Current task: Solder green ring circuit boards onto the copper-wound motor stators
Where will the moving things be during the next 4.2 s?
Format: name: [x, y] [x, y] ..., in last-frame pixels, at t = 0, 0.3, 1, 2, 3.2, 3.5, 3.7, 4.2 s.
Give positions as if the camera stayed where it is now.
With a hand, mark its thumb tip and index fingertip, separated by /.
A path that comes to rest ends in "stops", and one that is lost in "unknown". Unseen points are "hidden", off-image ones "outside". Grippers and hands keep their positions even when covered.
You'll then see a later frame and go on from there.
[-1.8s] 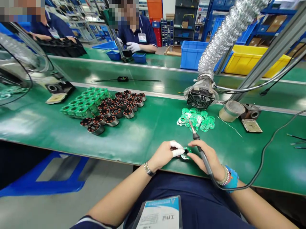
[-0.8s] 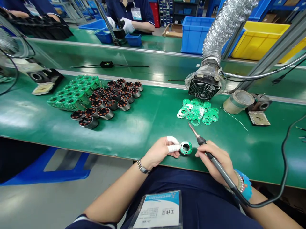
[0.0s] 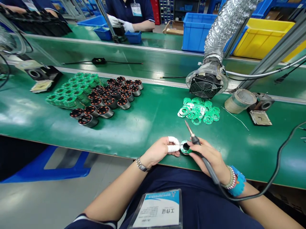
soldering iron: [203, 156] [222, 166] [220, 161] [201, 153] [222, 172] [222, 172] [225, 167] [203, 151]
left hand: [183, 148]/[180, 148] [182, 147]/[180, 148] [182, 147]/[179, 148] [189, 151]/[184, 151] [184, 151]/[182, 153] [183, 151]/[182, 152] [183, 151]/[181, 153] [177, 151]/[180, 148]
right hand: [194, 155]/[189, 149] [208, 160]/[201, 155] [207, 157]/[200, 150] [191, 148]/[186, 145] [208, 166]/[200, 162] [209, 167]/[200, 164] [209, 162]/[203, 156] [192, 155]/[189, 144]

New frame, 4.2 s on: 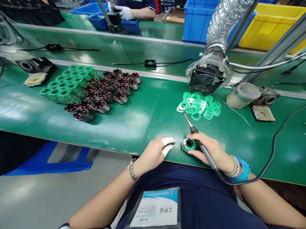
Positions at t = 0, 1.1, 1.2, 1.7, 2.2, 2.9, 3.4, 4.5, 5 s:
soldering iron: [203, 148] [210, 156] [216, 161] [229, 174] [229, 165] [206, 151] [204, 151] stops
left hand: [176, 147]/[179, 144] [185, 151]/[183, 153] [185, 150]/[183, 153] [184, 150]/[183, 152] [185, 150]/[183, 152] [183, 150]/[182, 149] [177, 151]/[180, 146] [183, 148]/[179, 154] [187, 148]/[182, 150]
right hand: [191, 151]/[188, 140] [198, 152]/[194, 148] [204, 155]/[200, 151] [212, 167]/[205, 162] [211, 160]/[206, 153] [192, 152]/[192, 140] stops

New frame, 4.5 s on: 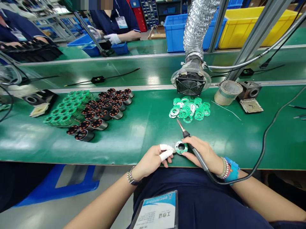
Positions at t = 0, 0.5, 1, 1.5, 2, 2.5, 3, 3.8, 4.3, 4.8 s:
left hand: [176, 151]/[174, 157] [180, 150]/[176, 153] [177, 145]/[176, 148] [175, 148]/[175, 152] [175, 148]/[176, 154] [176, 148]/[173, 153] [179, 146]/[175, 150] [177, 151]/[176, 157] [173, 154]/[177, 150] [177, 150]/[175, 154]

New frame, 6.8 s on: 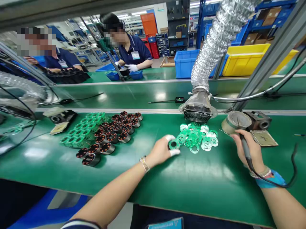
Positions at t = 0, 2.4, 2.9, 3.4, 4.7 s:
soldering iron: [245, 145] hidden hidden hidden [182, 189]
stator with green ring board: [174, 145] [107, 107] stops
copper-wound motor stator: [124, 137] [138, 160] [140, 148] [158, 166] [158, 187]
left hand: [180, 152]/[176, 141] [132, 173]/[134, 161] [138, 160]/[136, 139] [157, 179]/[156, 156] [159, 197]/[161, 179]

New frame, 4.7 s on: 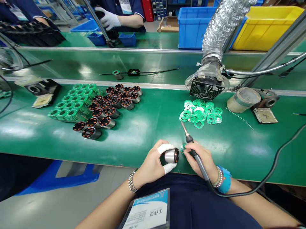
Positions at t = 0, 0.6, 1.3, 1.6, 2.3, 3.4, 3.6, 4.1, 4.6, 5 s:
soldering iron: [197, 156] [213, 161] [214, 158] [214, 157] [217, 157] [201, 143] [189, 149] [190, 148] [198, 149] [199, 147]
copper-wound motor stator: [172, 155] [169, 152] [170, 152] [170, 152] [170, 152] [179, 149] [178, 149] [179, 150] stops
green ring circuit board: [183, 150] [185, 148] [185, 148] [185, 148] [185, 148] [185, 141] [178, 148] [179, 148] stops
left hand: [175, 163]/[175, 148] [169, 158]/[175, 147] [169, 158]/[174, 147] [169, 158]/[175, 147] [170, 158]/[174, 147] [184, 158]/[182, 142] [181, 155]/[179, 141] [180, 161]/[182, 147] [177, 156]/[180, 149] [177, 156]/[180, 150]
right hand: [188, 153]/[185, 148] [199, 158]/[195, 150] [201, 156]/[195, 153] [201, 157]/[195, 154] [203, 154]/[199, 150] [184, 148]/[188, 134] [176, 156]/[176, 141] [178, 157]/[177, 142] [187, 149]/[188, 138] [186, 146]/[185, 133]

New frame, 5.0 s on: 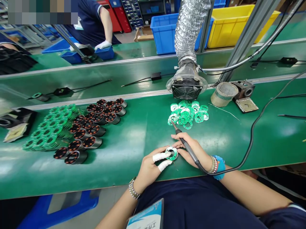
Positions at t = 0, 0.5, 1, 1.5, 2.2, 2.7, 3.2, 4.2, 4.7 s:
soldering iron: [188, 148] [183, 156] [184, 154] [176, 156] [197, 165] [181, 160] [191, 165] [197, 164] [184, 156]
left hand: [170, 162]/[172, 155] [163, 163]/[164, 149] [169, 155]/[167, 154] [166, 155]/[165, 157] [163, 157]/[162, 159] [164, 158]/[162, 160] [165, 157]/[164, 160] [165, 157]/[163, 159] [164, 164]/[166, 161]
right hand: [176, 149]/[173, 137] [174, 159]/[168, 150] [173, 156]/[169, 148] [169, 154]/[162, 151] [185, 163]/[176, 158] [172, 161]/[166, 154] [178, 161]/[170, 156] [183, 162]/[174, 158] [173, 161]/[168, 151]

